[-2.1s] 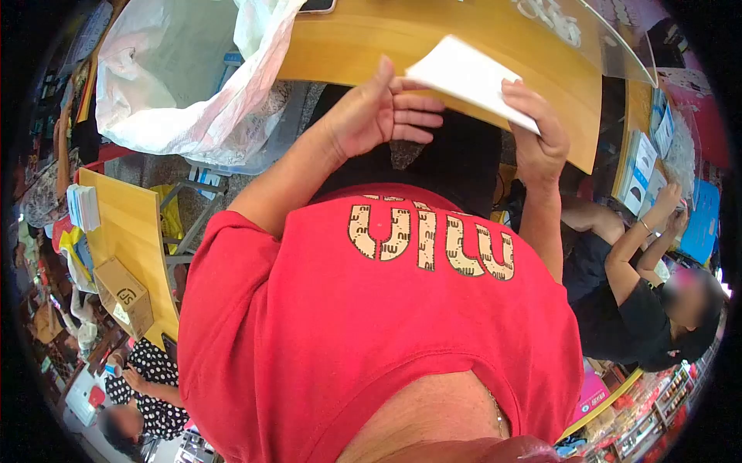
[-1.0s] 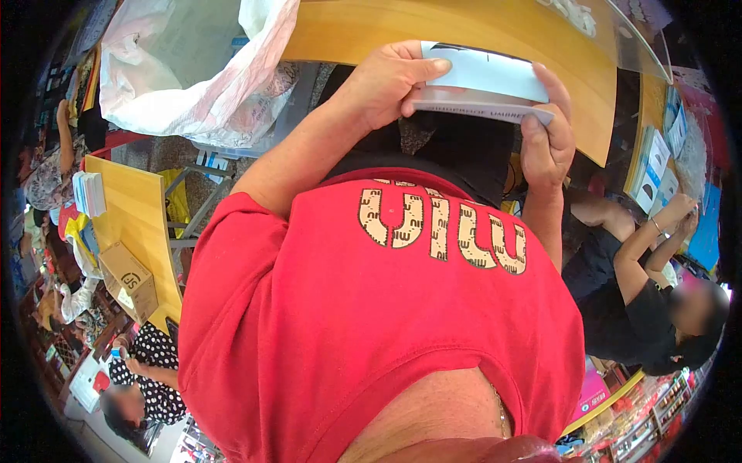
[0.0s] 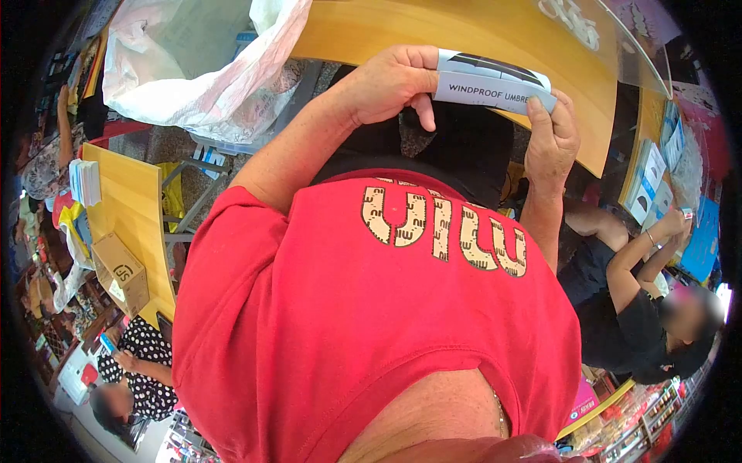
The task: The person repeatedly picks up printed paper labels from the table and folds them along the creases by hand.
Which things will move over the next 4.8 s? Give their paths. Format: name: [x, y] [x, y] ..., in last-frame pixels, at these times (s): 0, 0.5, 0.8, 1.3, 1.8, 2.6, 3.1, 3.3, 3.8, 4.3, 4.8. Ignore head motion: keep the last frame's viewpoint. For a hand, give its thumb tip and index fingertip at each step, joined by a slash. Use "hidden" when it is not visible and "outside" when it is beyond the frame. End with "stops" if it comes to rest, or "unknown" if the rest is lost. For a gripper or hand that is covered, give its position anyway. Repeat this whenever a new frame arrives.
windproof umbrella paper label: [494, 82] [495, 86] [498, 87] [502, 84] [501, 80] [504, 80] [506, 83] [505, 80] [508, 81] [505, 74] [497, 66]
left hand: [455, 77]/[473, 76] [446, 93]/[477, 78] [445, 98]/[481, 81] [470, 77]/[485, 76] [461, 67]/[476, 65] [465, 64]/[480, 65] [465, 70]/[483, 73] [463, 66]/[481, 65] [466, 65]/[484, 64] [469, 67]/[486, 62] [492, 64]/[484, 50]
right hand: [532, 101]/[531, 98] [535, 102]/[532, 97] [536, 103]/[534, 96] [538, 103]/[540, 103] [536, 108]/[537, 98] [544, 100]/[541, 92] [545, 98]/[542, 92] [546, 99]/[543, 95] [548, 102]/[546, 100] [546, 93]/[545, 89] [510, 76]/[527, 75]

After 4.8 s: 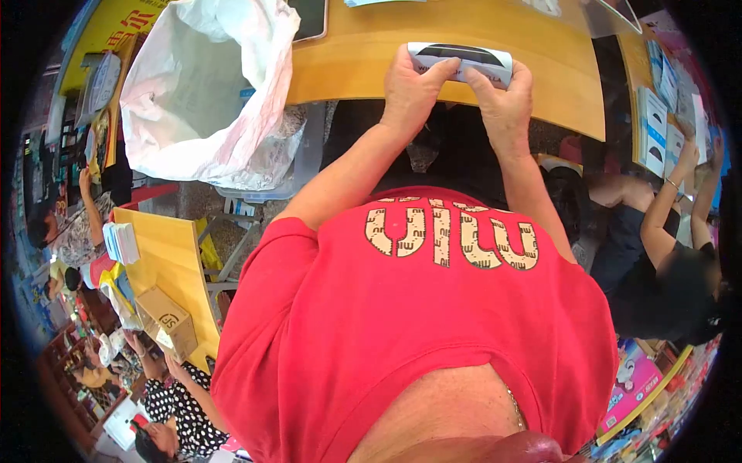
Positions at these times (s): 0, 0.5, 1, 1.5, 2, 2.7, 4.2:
windproof umbrella paper label: [460, 63] [449, 65] [187, 103] hidden hidden hidden hidden
windproof umbrella paper label: outside outside outside outside outside [464, 62] [452, 57]
left hand: [454, 63]/[444, 53] [413, 60]/[420, 59] [156, 83]/[159, 109] outside outside [416, 85]/[420, 87] [418, 89]/[420, 90]
right hand: [473, 68]/[491, 61] [501, 55]/[488, 56] [528, 48]/[517, 47] [514, 62]/[506, 64] [540, 65]/[525, 64] [436, 80]/[434, 77] [431, 78]/[435, 81]

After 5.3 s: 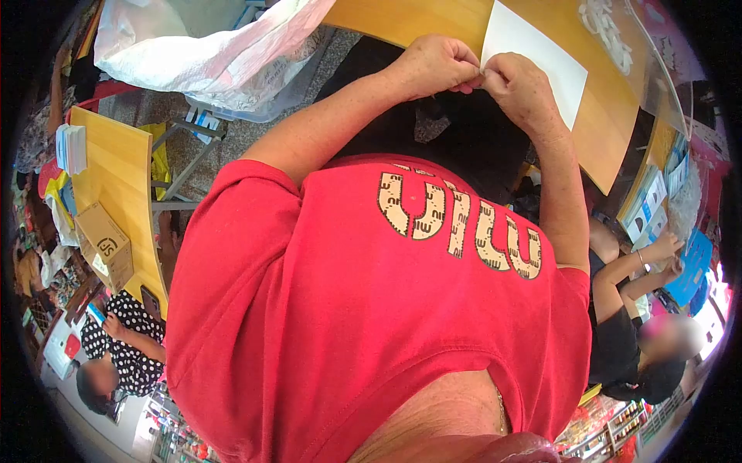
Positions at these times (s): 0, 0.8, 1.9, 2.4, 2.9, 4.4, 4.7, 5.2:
windproof umbrella paper label: [536, 63] [535, 63] [534, 66] [538, 78] [548, 82] [539, 106] [546, 109] [551, 85]
white adhesive backing strip: hidden [484, 72] [498, 63] [536, 38] hidden hidden hidden hidden
left hand: [478, 73]/[477, 74] [476, 73]/[476, 75] [484, 68]/[478, 73] [481, 72]/[475, 74] [479, 74]/[474, 78] [509, 77]/[526, 67] [470, 43]/[481, 67] [512, 58]/[525, 57]
right hand: [494, 72]/[496, 73] [497, 74]/[498, 73] [510, 68]/[507, 65] [562, 50]/[560, 47] unknown

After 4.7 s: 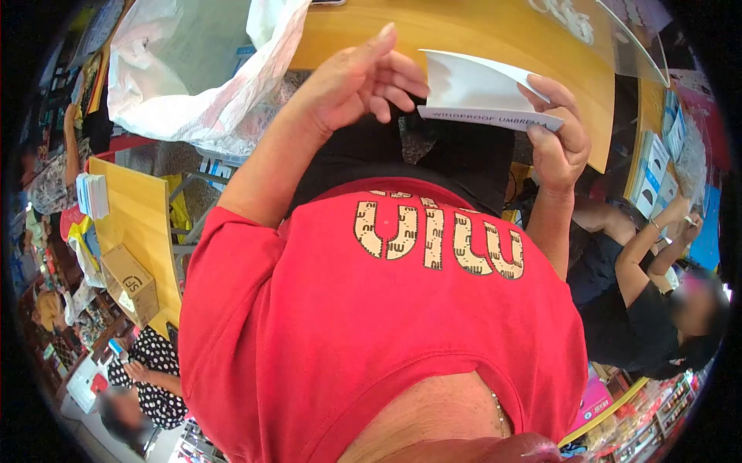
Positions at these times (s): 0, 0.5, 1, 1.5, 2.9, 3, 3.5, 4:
windproof umbrella paper label: [487, 93] [487, 69] [486, 71] [486, 69] [493, 73] [494, 74] [486, 73] [486, 65]
left hand: [399, 55]/[419, 74] [442, 56]/[457, 53] [440, 71]/[464, 65] [439, 65]/[462, 57] [455, 65]/[470, 58] [455, 63]/[468, 58] [450, 61]/[461, 57] [446, 56]/[460, 50]
right hand: [535, 124]/[532, 120] [533, 91]/[526, 83] [527, 86]/[525, 80] [528, 85]/[528, 82] [532, 91]/[532, 84] [534, 91]/[533, 83] [531, 95]/[521, 80] [528, 85]/[521, 76]

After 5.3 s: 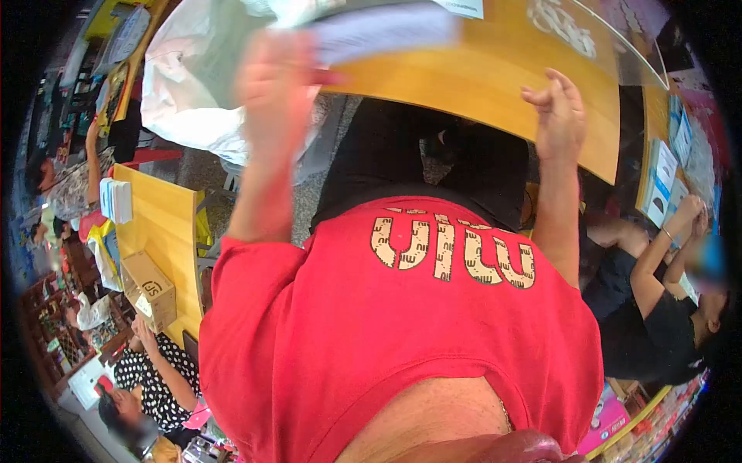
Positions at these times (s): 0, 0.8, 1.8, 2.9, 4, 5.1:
windproof umbrella paper label: [464, 7] outside [492, 72] [474, 71] [471, 74] [490, 79]
white adhesive backing strip: hidden hidden hidden hidden [448, 90] [541, 12]
left hand: [319, 48]/[314, 61] [438, 4]/[439, 2] [443, 87]/[452, 90] [446, 92]/[452, 96] [445, 91]/[451, 96] [442, 86]/[447, 92]
right hand: [555, 82]/[547, 72] [540, 96]/[535, 91] [478, 99]/[478, 90] [453, 94]/[459, 94] [458, 89]/[458, 87] [549, 37]/[549, 26]

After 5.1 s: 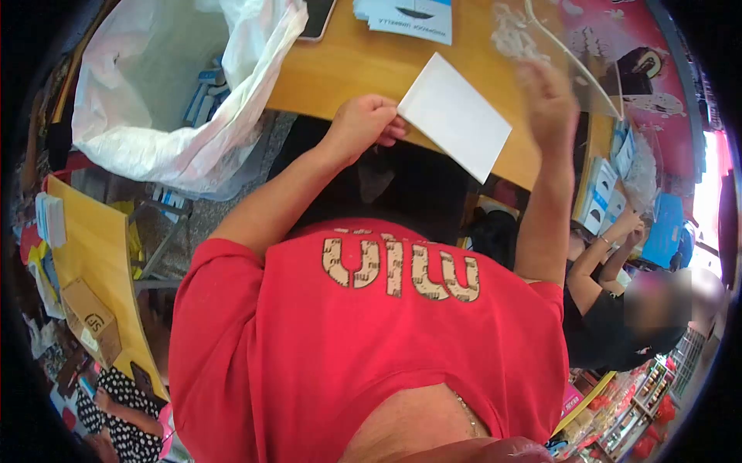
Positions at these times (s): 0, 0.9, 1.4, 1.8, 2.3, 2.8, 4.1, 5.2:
windproof umbrella paper label: [454, 116] [452, 162] [442, 175] [450, 140] [454, 141] [459, 144] [465, 149] [468, 147]
left hand: [395, 111]/[399, 116] [414, 142]/[430, 128] [401, 139]/[413, 159] [411, 126]/[423, 121] [413, 140]/[431, 133] [414, 153]/[436, 140] [417, 163]/[444, 147] [432, 142]/[446, 133]
right hand: [522, 76]/[523, 63] [490, 178]/[485, 168] [482, 200]/[475, 193] [490, 165]/[482, 161] [492, 157]/[486, 156] [496, 157]/[490, 156] [501, 157]/[496, 152] [504, 164]/[499, 159]

